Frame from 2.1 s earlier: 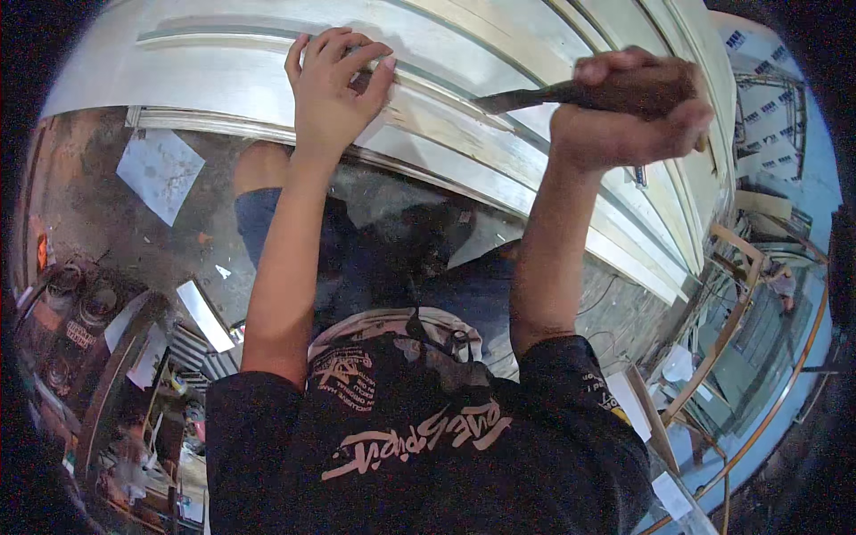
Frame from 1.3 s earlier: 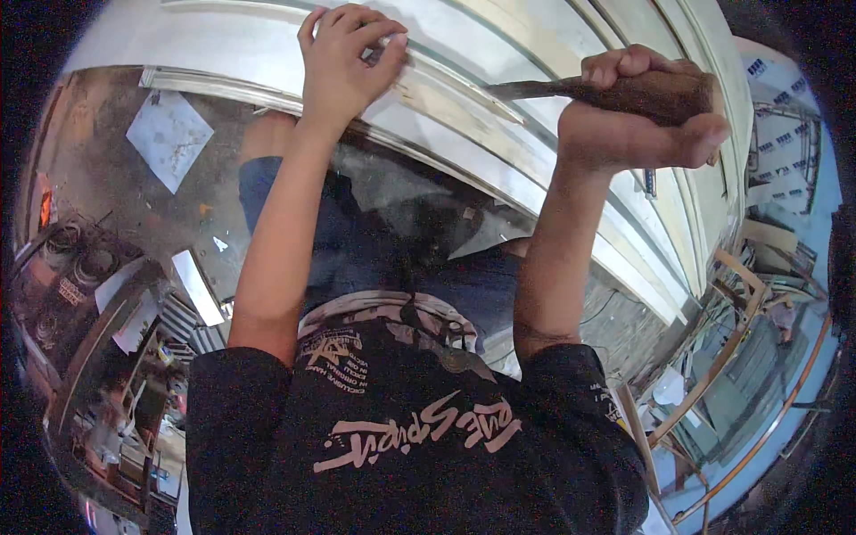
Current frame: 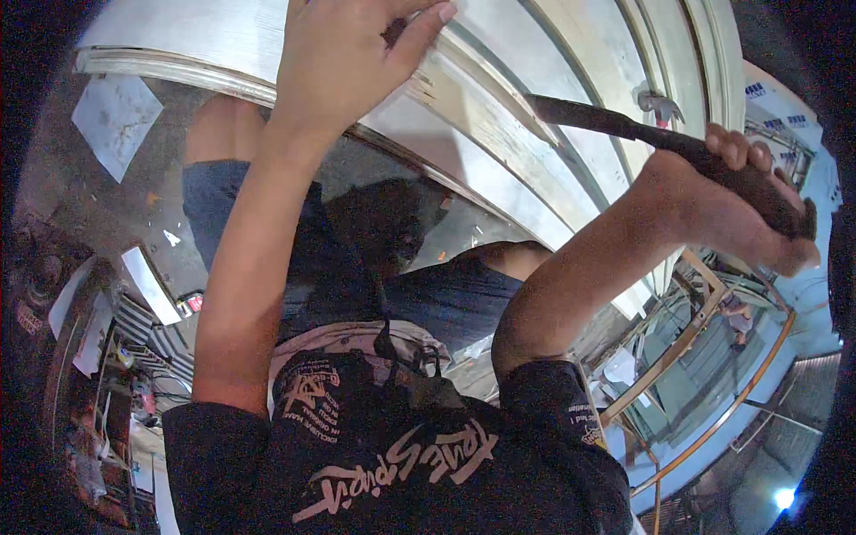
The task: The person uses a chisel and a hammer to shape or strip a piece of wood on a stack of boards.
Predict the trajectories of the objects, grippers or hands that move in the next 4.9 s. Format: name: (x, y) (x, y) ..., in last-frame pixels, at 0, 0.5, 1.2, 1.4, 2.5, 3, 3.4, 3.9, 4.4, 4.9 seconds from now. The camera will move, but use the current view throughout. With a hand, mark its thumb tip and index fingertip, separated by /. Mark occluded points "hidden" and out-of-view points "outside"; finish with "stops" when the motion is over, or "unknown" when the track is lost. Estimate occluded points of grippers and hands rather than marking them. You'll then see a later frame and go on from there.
wood-handled chisel: (679, 144) (663, 190) (674, 210) (619, 110) (561, 78) (555, 54) (577, 78) (647, 174) (622, 134) (634, 166)
left hand: (451, 5)/outside (442, 26)/(432, 20) (500, 125)/(515, 103) (466, 73)/(479, 71) (506, 94)/(481, 68) (504, 89)/(487, 73) (507, 85)/(495, 58) (493, 102)/(506, 93) (493, 91)/(501, 80) (494, 93)/(505, 82)
right hand: (800, 281)/(773, 182) (779, 387)/(782, 252) (751, 244)/(712, 158) (562, 27)/(664, 56) (792, 349)/(791, 170) (789, 328)/(797, 177) unknown

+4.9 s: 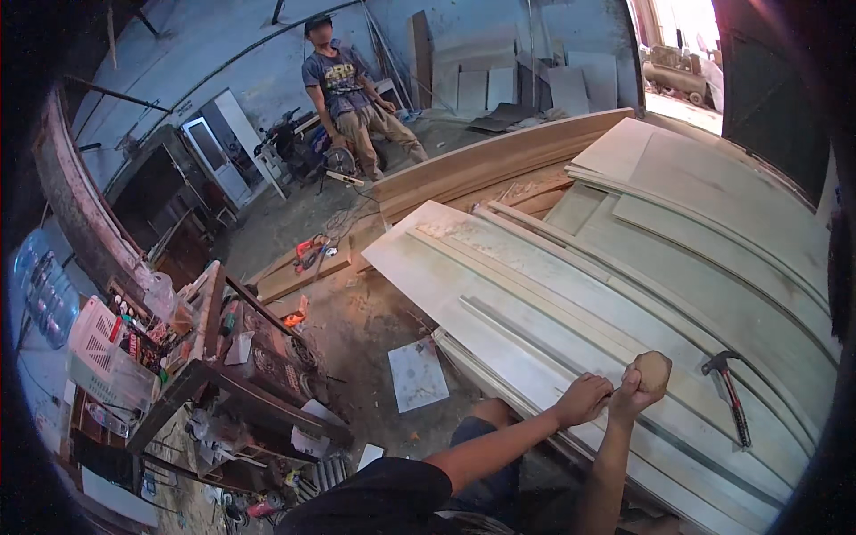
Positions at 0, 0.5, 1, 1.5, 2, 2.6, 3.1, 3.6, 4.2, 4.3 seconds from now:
wood-handled chisel: (634, 385) (635, 376) (654, 373) (702, 409) outside outside stops
left hand: (607, 398)/(609, 390) (607, 396)/(608, 388) (604, 389)/(608, 379) (621, 409)/(617, 397) (608, 397)/(602, 394) stops
right hand: (632, 365)/(643, 360) (652, 350)/(655, 337) (657, 358)/(665, 347) (723, 395)/(727, 385) outside/(683, 525) outside/(688, 527) (698, 534)/(684, 526) (699, 527)/(688, 522) stops

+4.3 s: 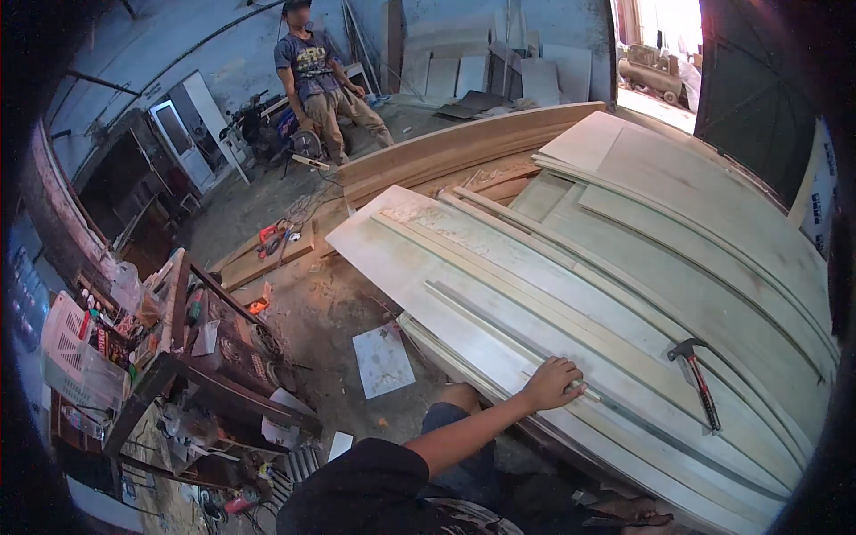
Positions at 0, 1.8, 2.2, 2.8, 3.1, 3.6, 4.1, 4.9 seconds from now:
wood-handled chisel: (626, 520) (628, 521) (639, 502) (629, 384) (623, 384) (630, 391) (648, 393) (626, 375)
left hand: (584, 384)/(578, 377) (581, 392)/(584, 385) (560, 374)/(562, 364) (551, 382)/(561, 366) (554, 386)/(562, 368) (552, 388)/(562, 369) (555, 384)/(561, 370) (595, 385)/(602, 362)
right hand: (669, 510)/(662, 504) (671, 526)/(666, 512) (700, 518)/(691, 501) (666, 409)/(668, 365) (659, 420)/(665, 359) (641, 421)/(660, 359) (675, 388)/(666, 359) (650, 369)/(654, 352)

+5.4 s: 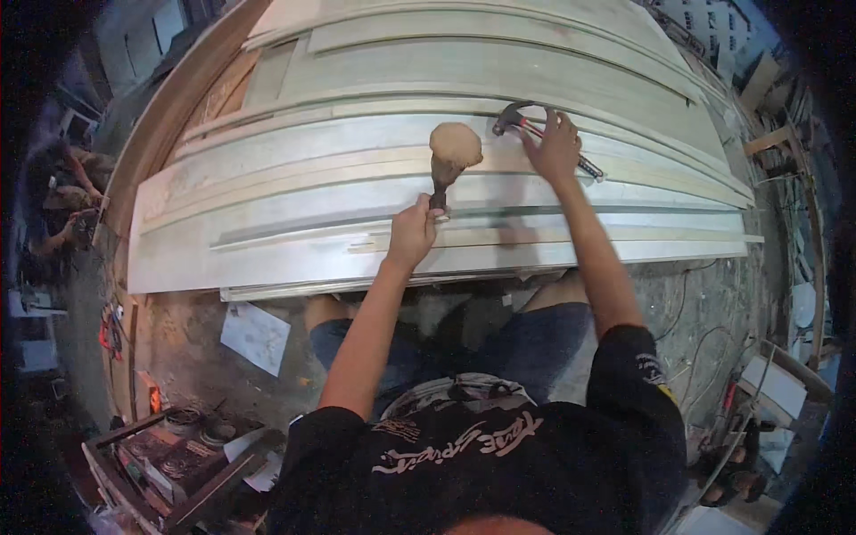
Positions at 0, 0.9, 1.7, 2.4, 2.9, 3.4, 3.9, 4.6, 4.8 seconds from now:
wood-handled chisel: (441, 185) (448, 180) (455, 180) (451, 183) (449, 181) (447, 181) (442, 187) (410, 173) (312, 166)
claw hammer with red and black handle: (546, 138) (541, 146) (559, 177) (695, 142) (547, 172) (596, 157) (553, 202) (527, 174) (528, 178)
left hand: (432, 206)/(431, 201) (434, 203)/(435, 200) (437, 206)/(436, 202) (434, 208)/(436, 202) (435, 209)/(437, 203) (436, 206)/(434, 202) (448, 216)/(436, 198) (403, 140)/(393, 139) (247, 160)/(276, 140)
right hand: (519, 130)/(537, 119) (552, 163)/(554, 142) (584, 190)/(594, 176) (636, 148)/(632, 143) (558, 186)/(571, 177) (575, 166)/(578, 170) (544, 194)/(540, 213) (507, 173)/(521, 178) (511, 177)/(527, 182)

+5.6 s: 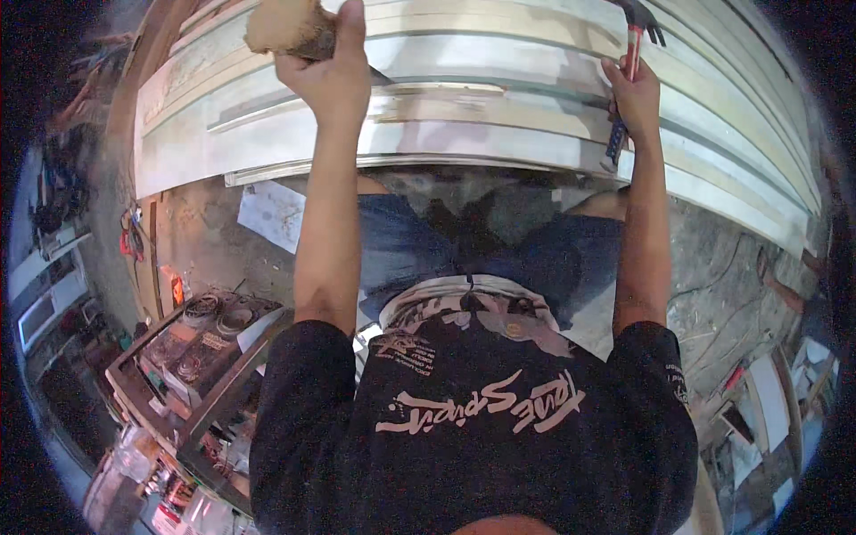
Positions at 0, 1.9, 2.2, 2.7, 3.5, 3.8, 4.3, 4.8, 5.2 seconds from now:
wood-handled chisel: (328, 51) (289, 84) (185, 124) (222, 86) (213, 84) (213, 80) (210, 87) (214, 78) (221, 87)
claw hammer with red and black handle: (630, 74) (495, 37) (500, 32) (499, 39) (151, 72) (175, 83) (253, 60) (240, 80) (300, 50)
left hand: outside/(331, 18) (255, 61)/(258, 78) (162, 96)/(156, 114) (225, 49)/(214, 63) (227, 52)/(217, 65) (226, 52)/(215, 58) (222, 56)/(216, 69) (229, 52)/(219, 60) (234, 55)/(222, 65)
right hand: (606, 55)/(620, 67) (485, 17)/(484, 45) (488, 16)/(488, 43) (486, 17)/(485, 42) (129, 63)/(175, 37) (112, 87)/(158, 55) (116, 98)/(173, 56) (98, 73)/(144, 47) (116, 59)/(175, 24)

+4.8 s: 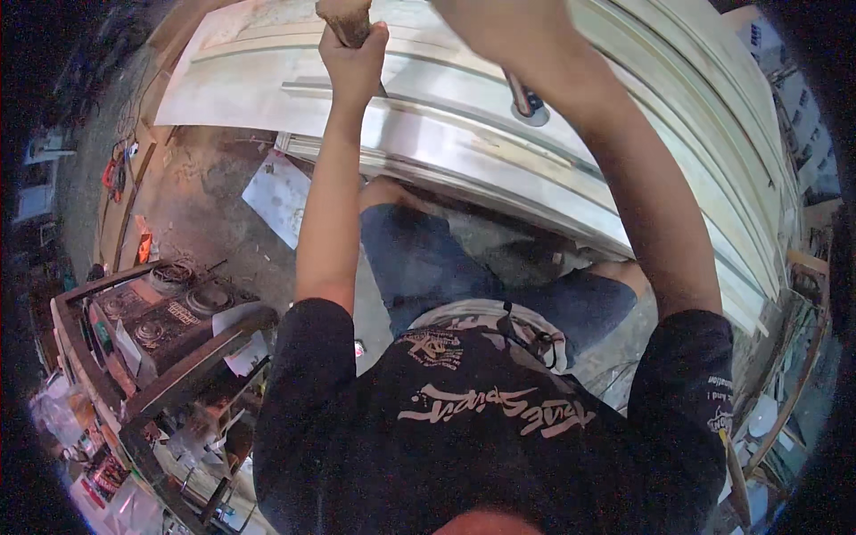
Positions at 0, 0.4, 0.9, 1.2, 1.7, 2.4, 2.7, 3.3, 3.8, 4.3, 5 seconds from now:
wood-handled chisel: (353, 36) (347, 49) (347, 44) (339, 51) (352, 45) (347, 48) (349, 52) (382, 77) (443, 113) (298, 86) (314, 79)
claw hammer with red and black handle: (508, 67) (558, 84) (513, 101) (515, 105) (514, 104) (513, 100) (512, 97) (499, 90) (497, 90) (499, 98) (498, 101)
left hand: (383, 22)/(368, 23) (377, 28)/(363, 30) (374, 26)/(358, 29) (369, 29)/(346, 32) (379, 30)/(364, 33) (377, 32)/(359, 36) (376, 36)/(361, 40) (408, 52)/(389, 47) (488, 121)/(470, 99) (262, 57)/(267, 72) (287, 43)/(288, 60)
right hand: outside outside (508, 65)/(501, 90) (511, 75)/(497, 94) outside outside/(424, 0) outside/(451, 8) (505, 67)/(488, 91) (498, 68)/(490, 94) (496, 71)/(489, 98) (494, 75)/(487, 100)

